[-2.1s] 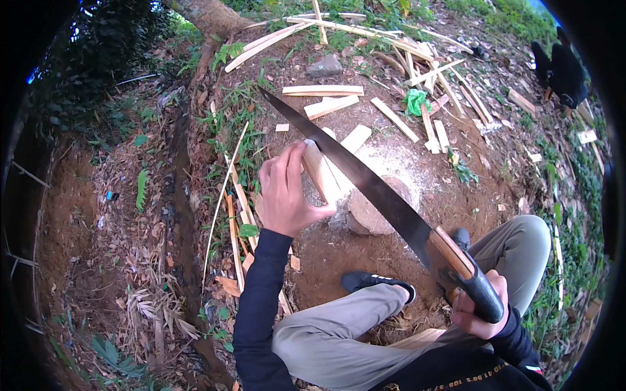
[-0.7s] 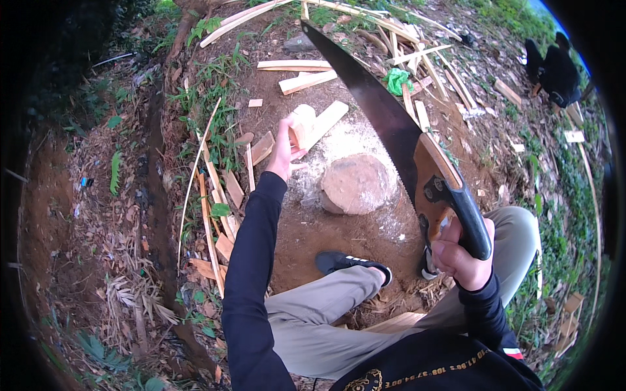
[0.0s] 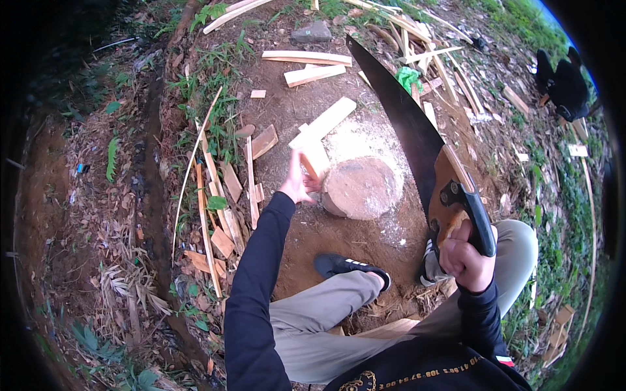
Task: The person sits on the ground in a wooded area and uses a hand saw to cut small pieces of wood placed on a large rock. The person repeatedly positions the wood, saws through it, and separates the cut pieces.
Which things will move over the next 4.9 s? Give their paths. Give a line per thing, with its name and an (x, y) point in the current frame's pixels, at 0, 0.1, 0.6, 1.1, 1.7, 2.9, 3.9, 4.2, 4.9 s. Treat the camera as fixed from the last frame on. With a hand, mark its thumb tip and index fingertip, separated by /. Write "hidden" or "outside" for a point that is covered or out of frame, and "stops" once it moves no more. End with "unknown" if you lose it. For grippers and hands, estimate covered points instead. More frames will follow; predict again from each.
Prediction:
hand saw with wooden and black handle: (423, 147) (425, 150) (472, 159) (477, 161) (375, 186) (314, 172) (261, 151) (273, 141) (267, 153)
short pale wood block: (314, 159) (312, 167) (312, 151) (321, 160) (345, 164) hidden hidden hidden hidden
left hand: (301, 148)/(314, 180) (306, 153)/(308, 176) (308, 175)/(307, 131) (322, 183)/(326, 135) (346, 186)/(324, 147) (298, 148)/(301, 154) (261, 158)/(268, 164) (284, 157)/(292, 169) (278, 172)/(289, 179)
right hand: (448, 244)/(463, 250) (450, 248)/(465, 254) (480, 242)/(488, 252) (480, 243)/(489, 255) (406, 264)/(415, 265) (494, 251)/(499, 256) (295, 134)/(297, 121) (313, 134)/(312, 130) (511, 202)/(508, 189)

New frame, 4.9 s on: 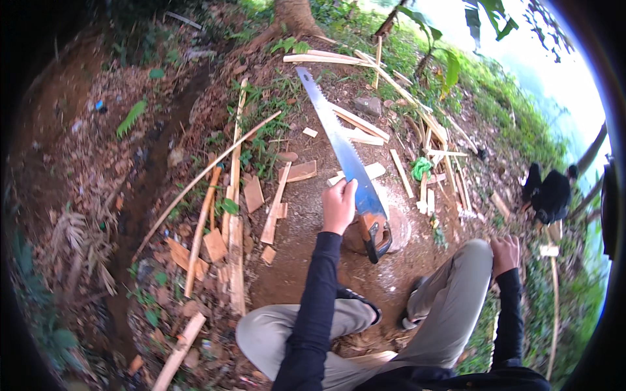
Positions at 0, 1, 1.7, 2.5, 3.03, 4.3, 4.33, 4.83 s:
hand saw with wooden and black handle: (350, 164) (402, 184) (389, 186) (384, 182) (388, 181) (384, 179) stops
left hand: (354, 180)/(355, 190) (381, 177)/(385, 186) (375, 177)/(378, 188) (378, 183)/(381, 194) (382, 182)/(385, 195) (381, 184)/(385, 197) stops
right hand: (492, 252)/(491, 244) (425, 266)/(431, 244) (427, 267)/(429, 226) (489, 192)/(447, 190) (473, 195)/(433, 199) (469, 194)/(436, 198) (468, 195)/(435, 198) (464, 200)/(442, 217)

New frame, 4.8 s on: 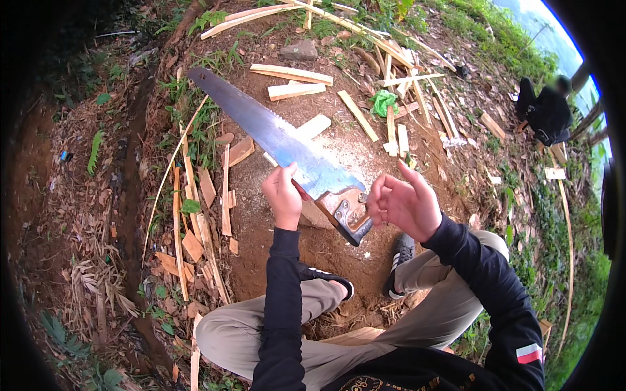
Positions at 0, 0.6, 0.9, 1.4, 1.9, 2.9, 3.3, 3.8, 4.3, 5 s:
hand saw with wooden and black handle: (290, 153) (294, 154) (293, 159) (294, 160) (296, 161) (304, 173) (303, 172) (303, 172) (313, 172) (344, 142)
left hand: (288, 165)/(297, 179) (293, 165)/(302, 179) (290, 165)/(297, 179) (287, 164)/(295, 179) (287, 167)/(295, 171) (273, 167)/(279, 157) (273, 166)/(278, 157) (273, 167)/(280, 157) (287, 165)/(290, 169) (244, 174)/(281, 150)
right hand: (405, 162)/(374, 193) (377, 215)/(355, 172) (352, 267)/(336, 208) unknown

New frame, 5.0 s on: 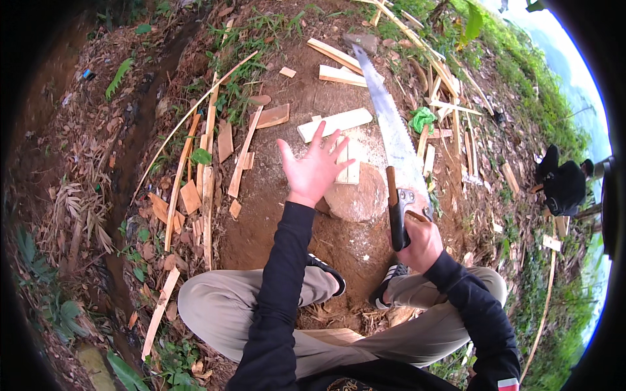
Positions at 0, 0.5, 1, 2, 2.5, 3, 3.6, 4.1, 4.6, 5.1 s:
hand saw with wooden and black handle: (393, 142) (391, 166) (360, 182) (360, 188) (359, 186) (358, 204) (355, 184) (354, 158) (351, 174) (354, 200)
short pale wood block: (347, 161) (346, 161) (340, 161) (354, 163) stops
left hand: (282, 138)/(327, 127) (338, 148)/(337, 137) (332, 146)/(329, 141) stops
right hand: (396, 238)/(403, 235) (408, 226)/(412, 222) (365, 255)/(369, 258) (359, 258)/(361, 263) (362, 255)/(366, 262) (360, 272)/(363, 275) (349, 250)/(358, 256) (348, 233)/(358, 242) (342, 251)/(359, 252) (352, 264)/(360, 272)

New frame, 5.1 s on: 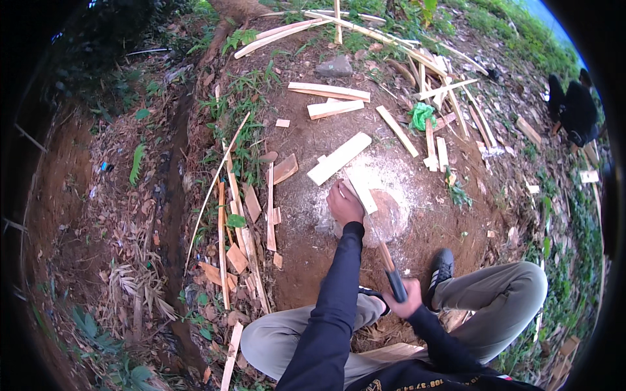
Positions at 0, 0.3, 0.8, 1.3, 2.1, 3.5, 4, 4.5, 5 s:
hand saw with wooden and black handle: (372, 227) (366, 208) (375, 232) (380, 235) (384, 237) (379, 223) (369, 205) (362, 201) (358, 204)
right hand: (385, 285)/(394, 290) (379, 275)/(391, 277) (385, 292)/(395, 293) (394, 300)/(405, 303) (398, 307)/(412, 311) (399, 292)/(410, 297) (389, 269)/(401, 272) (382, 269)/(395, 271) (378, 265)/(389, 267)

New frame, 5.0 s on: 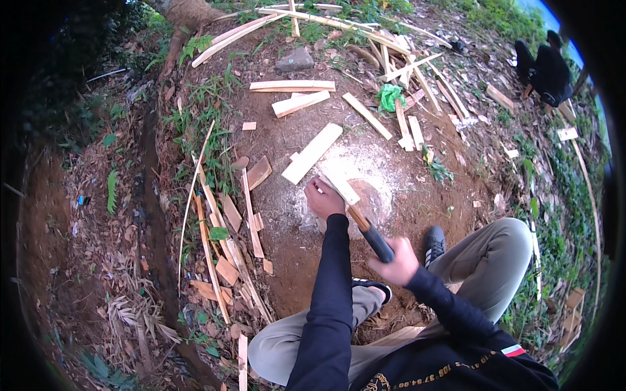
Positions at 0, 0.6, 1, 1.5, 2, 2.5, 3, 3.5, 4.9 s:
hand saw with wooden and black handle: (341, 198) (344, 200) (351, 201) (357, 205) (336, 182) (332, 178) (347, 200) (358, 210) (334, 174)
short pale wood block: (338, 184) (333, 178) (338, 181) (338, 177) (335, 175) (334, 173) (331, 178) (335, 178) (332, 170)
right hand: (372, 258)/(383, 257) (376, 260)/(388, 261) (383, 265)/(394, 266) (387, 268)/(399, 269) (371, 242)/(384, 243) (361, 235)/(377, 233) (383, 257)/(396, 255) (391, 274)/(405, 271) (363, 225)/(378, 225)

